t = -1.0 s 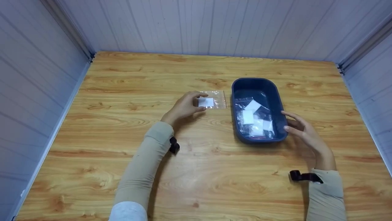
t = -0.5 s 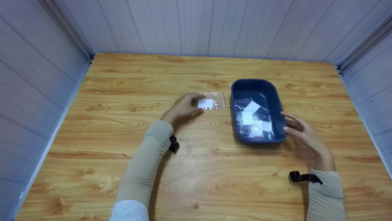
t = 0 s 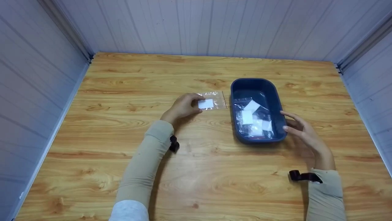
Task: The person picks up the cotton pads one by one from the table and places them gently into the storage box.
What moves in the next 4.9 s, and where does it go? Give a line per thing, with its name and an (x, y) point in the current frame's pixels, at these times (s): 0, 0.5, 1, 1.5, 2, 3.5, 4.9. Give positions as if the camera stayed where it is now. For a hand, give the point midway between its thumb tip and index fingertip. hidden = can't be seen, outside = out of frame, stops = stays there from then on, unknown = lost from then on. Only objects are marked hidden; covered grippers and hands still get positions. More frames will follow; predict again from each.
clear zip bag with white cotton pad: (211, 101) (211, 102) (211, 103) (210, 103) (209, 102) (214, 98) (235, 94)
left hand: (202, 104) (201, 104) (201, 105) (200, 104) (199, 104) (203, 101) (222, 100)

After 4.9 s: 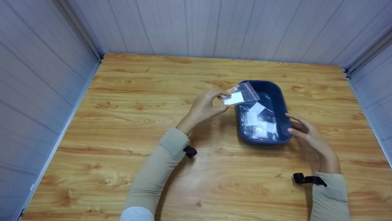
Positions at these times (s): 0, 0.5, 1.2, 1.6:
clear zip bag with white cotton pad: (240, 95) (249, 97) (259, 100) (263, 102)
left hand: (227, 101) (235, 102) (246, 105) (250, 106)

